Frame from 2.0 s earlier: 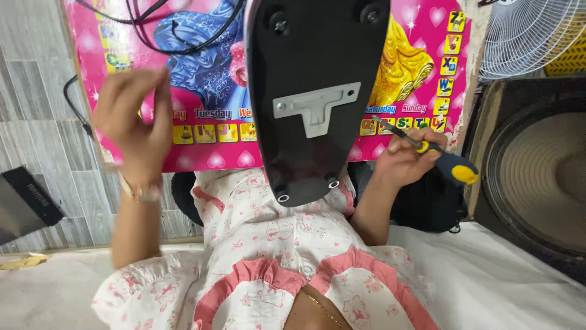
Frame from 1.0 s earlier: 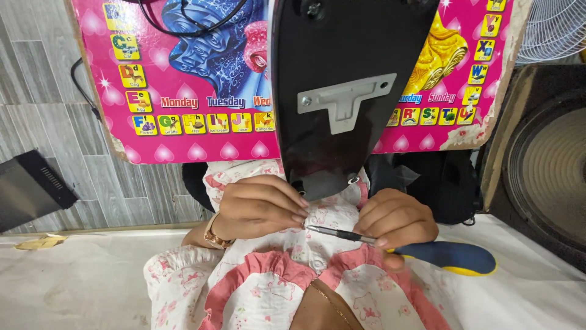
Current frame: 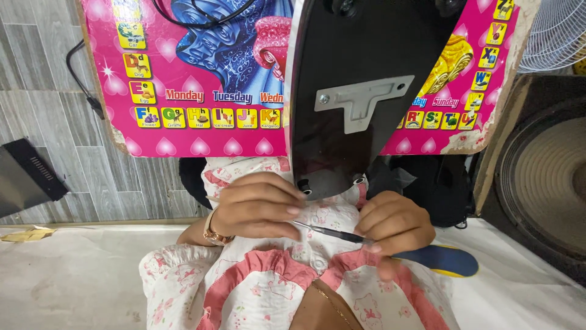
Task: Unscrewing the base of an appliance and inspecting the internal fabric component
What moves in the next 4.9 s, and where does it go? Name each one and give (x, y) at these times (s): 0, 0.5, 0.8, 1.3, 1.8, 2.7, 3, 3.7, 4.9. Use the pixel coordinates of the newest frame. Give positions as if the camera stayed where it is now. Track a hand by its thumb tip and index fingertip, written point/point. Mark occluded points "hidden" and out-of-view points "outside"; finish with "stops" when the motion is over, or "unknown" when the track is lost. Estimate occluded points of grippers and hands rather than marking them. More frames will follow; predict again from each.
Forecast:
white fan body with black base: (363, 82) (368, 81) (377, 79) (377, 79) (375, 78) (378, 79) (377, 79) (379, 79) (373, 77)
blue and yellow screwdriver: (394, 249) (386, 281) (375, 282) (367, 279) (367, 277) (371, 274) (371, 274) (372, 272) (362, 268)
left hand: (300, 240)/(296, 213) (315, 211)/(292, 140) (316, 203)/(298, 134) (313, 199)/(299, 133) (314, 198)/(298, 134) (313, 197)/(300, 136) (314, 196)/(300, 136) (314, 196)/(301, 136) (320, 205)/(294, 133)
right hand: (382, 279)/(376, 249) (378, 295)/(372, 267) (354, 284)/(356, 266) (331, 304)/(352, 257) (357, 324)/(417, 315) (367, 297)/(372, 279) (367, 287)/(374, 279) outside/(379, 288) (391, 312)/(402, 324)

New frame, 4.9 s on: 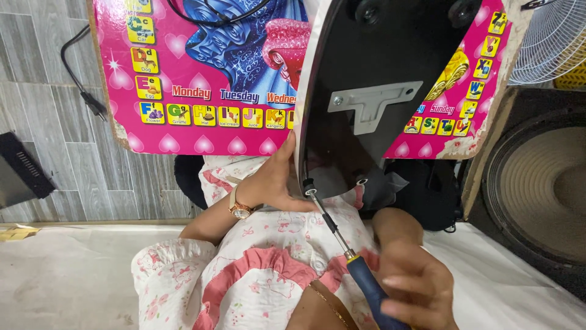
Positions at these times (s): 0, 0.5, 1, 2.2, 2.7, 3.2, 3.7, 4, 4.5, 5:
white fan body with black base: (374, 82) (383, 78) (415, 70) (402, 81) (401, 81) stops
blue and yellow screwdriver: (358, 268) (375, 263) (430, 251) (409, 262) (409, 260) (399, 264) (402, 261) (402, 263) (398, 264) (395, 263)
left hand: (316, 206)/(295, 134) (321, 199)/(301, 129) (358, 190)/(337, 116) (353, 187)/(325, 121) (353, 185)/(324, 120) (353, 185)/(321, 119) (351, 185)/(318, 119) (352, 184)/(322, 121) (352, 185)/(324, 122) (347, 183)/(316, 116)
right hand: (387, 310)/(396, 322) (462, 311)/(460, 300) (452, 305)/(485, 298) (436, 307)/(443, 295) (442, 295)/(450, 296) (462, 315)/(439, 306) (452, 319)/(465, 286) (406, 316)/(448, 288) (420, 321)/(438, 299) (428, 276)/(399, 300)

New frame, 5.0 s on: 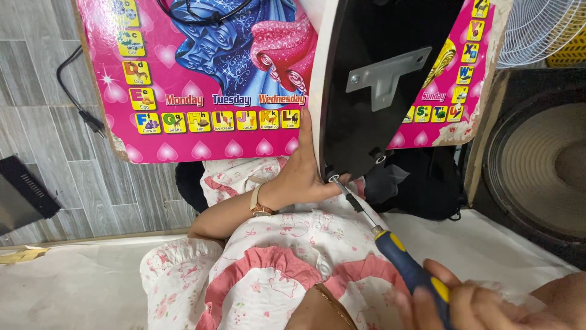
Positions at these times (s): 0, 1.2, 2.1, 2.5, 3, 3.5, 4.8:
white fan body with black base: (383, 69) (387, 60) (395, 61) (397, 60) (398, 62) (398, 62) (382, 61)
blue and yellow screwdriver: (397, 253) (379, 246) (382, 253) (378, 248) (374, 249) (384, 250) (378, 247)
left hand: (342, 177)/(305, 113) (344, 177)/(300, 101) (344, 179)/(312, 114) (346, 182)/(315, 111) (348, 177)/(307, 118) (346, 176)/(310, 117) (346, 172)/(305, 123)
right hand: (432, 263)/(403, 290) (396, 262)/(374, 269) (425, 329)/outside (415, 308)/(439, 306) (401, 329)/(429, 312) outside/(434, 326) (405, 324)/(430, 323)

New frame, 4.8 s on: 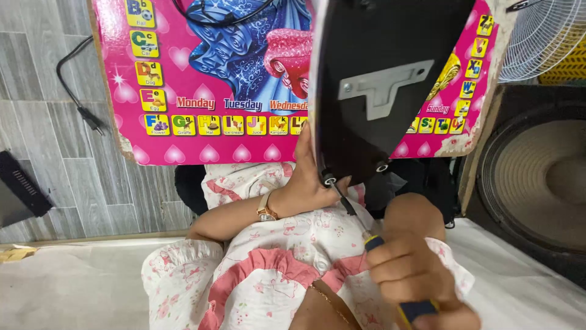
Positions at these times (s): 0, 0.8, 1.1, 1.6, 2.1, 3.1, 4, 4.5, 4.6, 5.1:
white fan body with black base: (385, 73) (401, 76) (402, 77) (389, 70) (361, 63) (358, 94) (374, 83) (375, 85) (378, 84) (371, 87)
blue and yellow screwdriver: (377, 248) (368, 246) (371, 241) (441, 210) (458, 156) (498, 219) (449, 225) (445, 222) (440, 213) (426, 209)
left hand: (344, 178)/(309, 128) (352, 179)/(316, 128) (349, 178)/(315, 126) (339, 180)/(300, 120) (299, 146)/(263, 66) (336, 141)/(304, 44) (313, 154)/(354, 105) (310, 168)/(350, 110) (312, 165)/(353, 109) (311, 163)/(358, 120)
right hand: (402, 323)/(428, 321) (383, 320)/(408, 317) (387, 321)/(407, 318) (529, 240)/(500, 217) (489, 163)/(466, 142) outside (504, 317)/(501, 280) (471, 321)/(532, 311) (457, 305)/(515, 302) outside/(499, 298)

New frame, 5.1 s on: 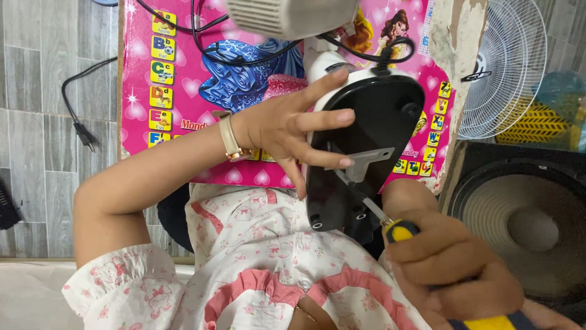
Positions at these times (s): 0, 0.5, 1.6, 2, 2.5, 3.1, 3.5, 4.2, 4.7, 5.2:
white fan body with black base: (362, 138) (375, 137) (381, 139) (380, 137) (378, 139) (382, 137) (375, 134) (368, 128) (372, 128) (373, 128)
blue and yellow screwdriver: (405, 235) (410, 242) (432, 245) (428, 243) (417, 246) (460, 233) (431, 245) (395, 250) (449, 230) (445, 246)
left hand: (310, 195)/(351, 162) (339, 128)/(371, 144) (346, 183)/(375, 75) (346, 182)/(369, 73) (344, 183)/(376, 76) (352, 166)/(396, 126) (345, 169)/(364, 157) (332, 159)/(346, 148) (338, 163)/(353, 148) (339, 163)/(358, 145)
right hand: outside/(460, 305) outside/(439, 308) outside/(486, 317) outside/(471, 319) (437, 328)/outside outside/(557, 318) outside outside (437, 323)/(537, 264) outside/(524, 310)

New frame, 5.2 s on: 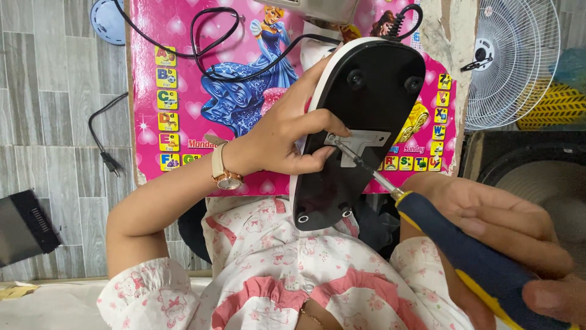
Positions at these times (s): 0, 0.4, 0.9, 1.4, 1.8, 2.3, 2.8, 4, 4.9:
blue and yellow screwdriver: (432, 224) (432, 223) (432, 219) (432, 218) (414, 231) (420, 231) (426, 225) (404, 220) (384, 214)
right hand: outside/(511, 278) outside/(493, 269) outside/(518, 266) outside/(524, 267) (459, 325)/(485, 271) (462, 327)/(474, 272) (477, 323)/(498, 270) (440, 301)/(449, 293) (422, 317)/(427, 317)

